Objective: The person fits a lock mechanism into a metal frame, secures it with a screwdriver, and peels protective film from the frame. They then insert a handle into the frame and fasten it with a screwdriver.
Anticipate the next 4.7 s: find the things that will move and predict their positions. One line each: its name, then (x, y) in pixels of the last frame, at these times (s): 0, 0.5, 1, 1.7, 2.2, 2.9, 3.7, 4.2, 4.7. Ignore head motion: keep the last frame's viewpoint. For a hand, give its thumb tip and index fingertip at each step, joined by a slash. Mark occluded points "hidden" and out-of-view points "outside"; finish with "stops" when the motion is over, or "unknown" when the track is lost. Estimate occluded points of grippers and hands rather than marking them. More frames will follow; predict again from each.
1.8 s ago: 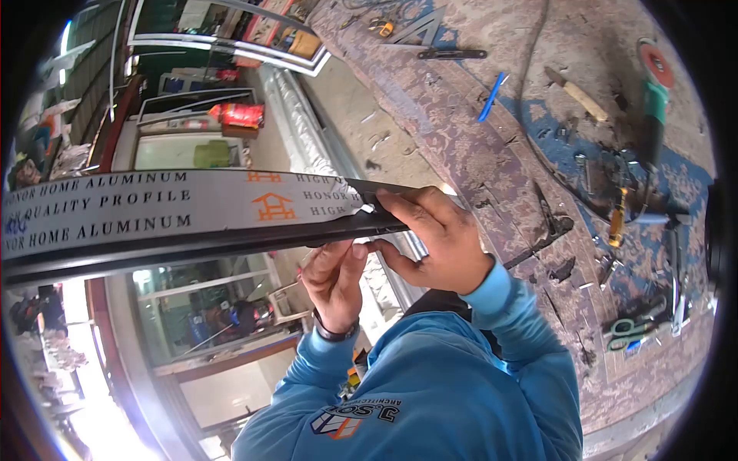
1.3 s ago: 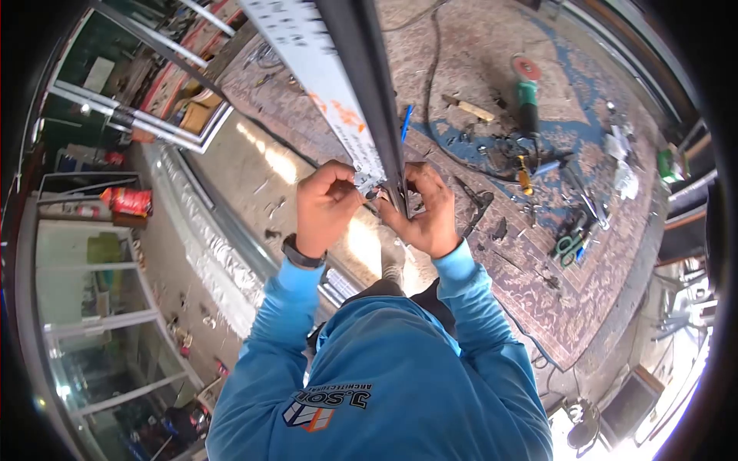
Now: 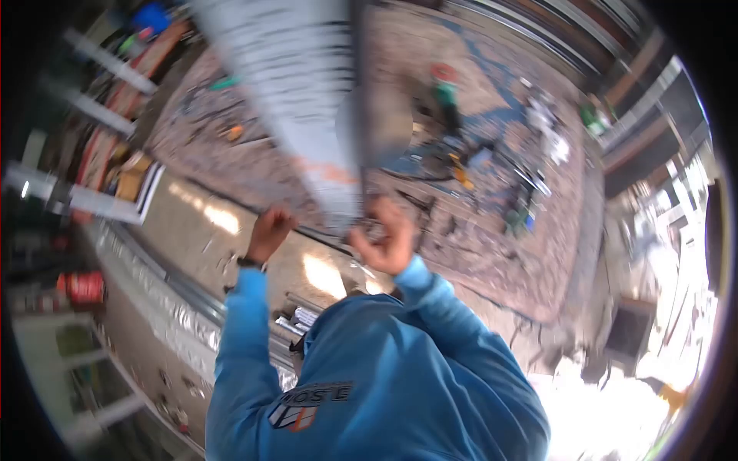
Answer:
yellow and black screwdriver: (461, 173) (461, 173) (431, 214) (322, 346) (307, 336) (307, 338) (301, 329) (309, 323) (296, 319)
black aluminum frame with printed protective film: (317, 138) (249, 189) (258, 182) (345, 121) (369, 114) (368, 113) (367, 113) (304, 144) (284, 151)
left hand: (296, 224)/(291, 221) (419, 303)/(424, 298) (469, 172)/(451, 155) (323, 370)/(312, 347) (308, 353)/(297, 332) (313, 357)/(299, 335) (292, 352)/(290, 326) (290, 345)/(302, 326) (301, 355)/(297, 333)

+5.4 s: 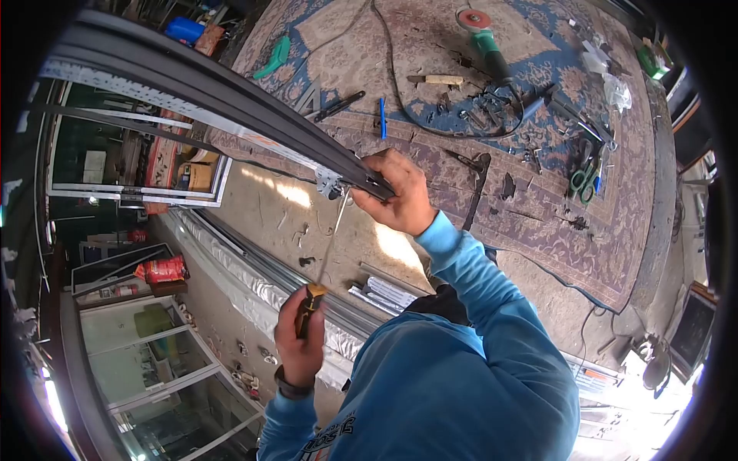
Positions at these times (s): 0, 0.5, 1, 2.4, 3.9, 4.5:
yellow and black screwdriver: (317, 288) (314, 284) (322, 291) (309, 290) (350, 303) (334, 311)
black aluminum frame with printed protective film: (271, 127) (266, 128) (270, 132) (278, 131) (290, 138) (290, 138)
left hand: (318, 314)/(305, 290) (318, 316)/(300, 291) (308, 318)/(309, 293) (309, 308)/(297, 282) (345, 325)/(345, 304) (333, 328)/(327, 307)
right hand: (356, 194)/(363, 165) (356, 193)/(363, 165) (355, 193)/(363, 165) (352, 196)/(362, 172) (543, 145)/(538, 142) (398, 232)/(395, 239)

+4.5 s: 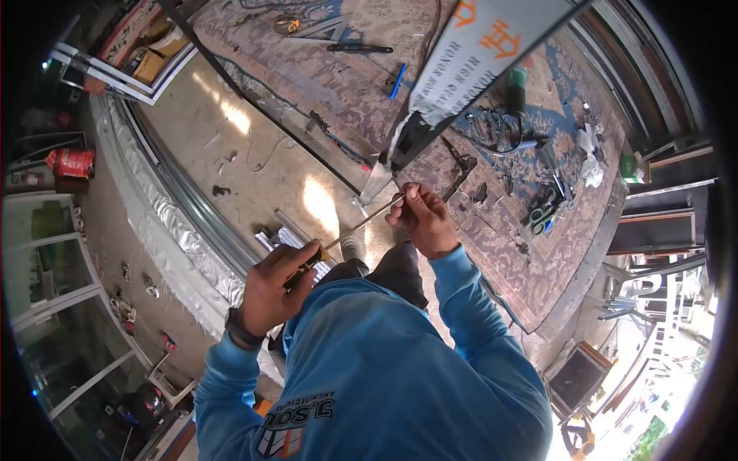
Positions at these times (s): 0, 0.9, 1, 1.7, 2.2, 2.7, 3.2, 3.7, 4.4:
yellow and black screwdriver: (322, 251) (334, 225) (338, 223) (334, 222) (337, 225) (335, 222) (339, 216) (339, 216) (328, 224)
black aluminum frame with printed protective film: (479, 52) (479, 52) (479, 52) (465, 46) (462, 82) (468, 79) (461, 53) stops
left hand: (309, 273)/(317, 244) (327, 243)/(329, 221) (329, 241)/(333, 221) (316, 225)/(332, 227) (332, 230)/(333, 227) (332, 222)/(336, 218) (330, 214)/(340, 219) (333, 214)/(337, 214) (328, 235)/(328, 220)
right hand: (414, 189)/(404, 195) (396, 162)/(380, 162) (398, 163)/(382, 165) (398, 168)/(413, 151) (405, 169)/(415, 146) (404, 167)/(423, 146) (400, 168)/(392, 166) (398, 170)/(390, 168) (398, 187)/(396, 182)

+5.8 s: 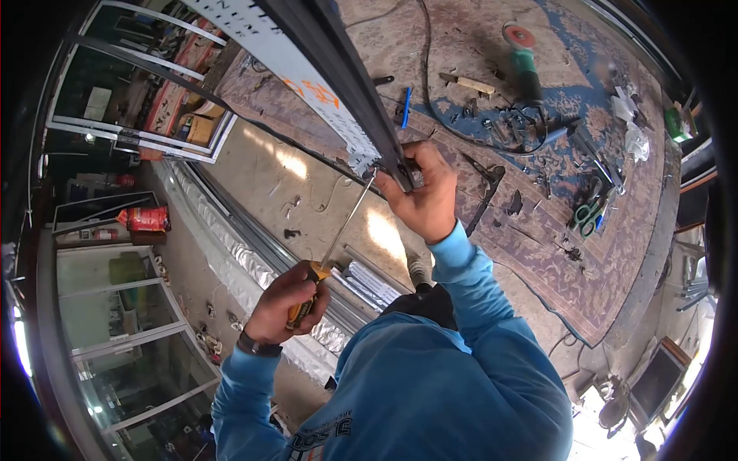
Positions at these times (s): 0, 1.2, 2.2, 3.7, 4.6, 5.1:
yellow and black screwdriver: (321, 269) (309, 259) (325, 267) (370, 212) (378, 205) (371, 203)
black aluminum frame with printed protective film: (325, 86) (327, 90) (345, 87) (448, 64) (436, 68) (426, 69)
left hand: (316, 290)/(311, 261) (316, 288)/(315, 273) (311, 274)/(333, 276) (386, 220)/(379, 218) (397, 210)/(384, 207) (397, 204)/(382, 204)
right hand: (380, 177)/(400, 160) (379, 175)/(399, 156) (383, 186)/(401, 160) (401, 218)/(417, 180) (407, 215)/(407, 183) (400, 213)/(398, 189)

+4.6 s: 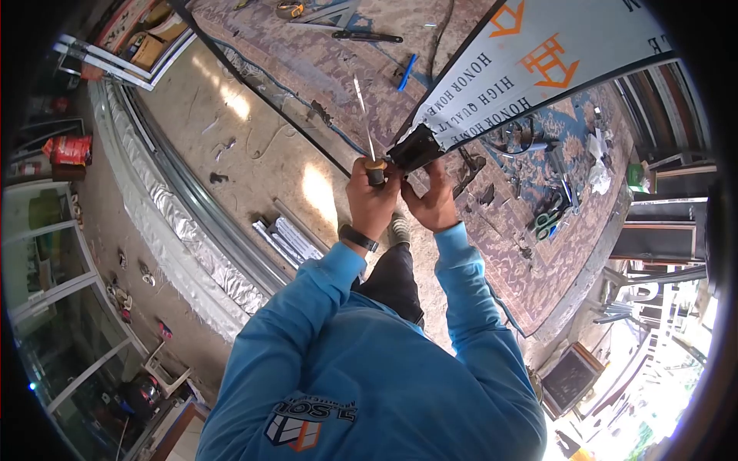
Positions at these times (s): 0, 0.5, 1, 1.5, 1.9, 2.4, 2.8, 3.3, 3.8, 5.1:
yellow and black screwdriver: (374, 164) (369, 160) (364, 153) (363, 152) (368, 153) (365, 154) (363, 154) (359, 155) (360, 156) (366, 136)
left hand: (394, 175)/(382, 168) (398, 168)/(382, 164) (396, 164)/(378, 158) (398, 161)/(380, 158) (400, 164)/(381, 159) (400, 162)/(382, 161) (400, 163)/(381, 160) (399, 165)/(379, 161) (398, 164)/(377, 160) (396, 158)/(377, 148)

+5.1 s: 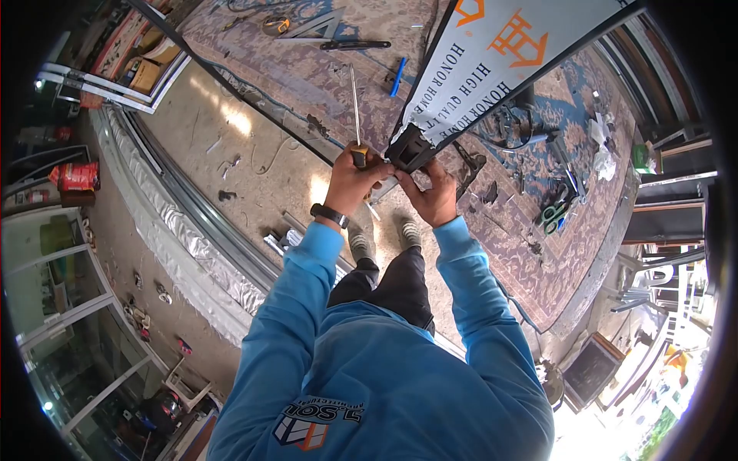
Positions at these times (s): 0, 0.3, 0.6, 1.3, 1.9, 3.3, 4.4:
yellow and black screwdriver: (359, 148) (335, 205) (340, 241) (338, 235) (335, 231) (336, 233) (343, 237)
black aluminum frame with printed protective film: (502, 48) (507, 51) (526, 58) (536, 59) (530, 55) (486, 55) (459, 51)
left hand: (390, 166)/(370, 159) (344, 216)/(336, 206) (337, 256)/(337, 235) (337, 249)/(338, 227) (325, 246)/(326, 221) (328, 255)/(326, 233) (331, 253)/(335, 241)

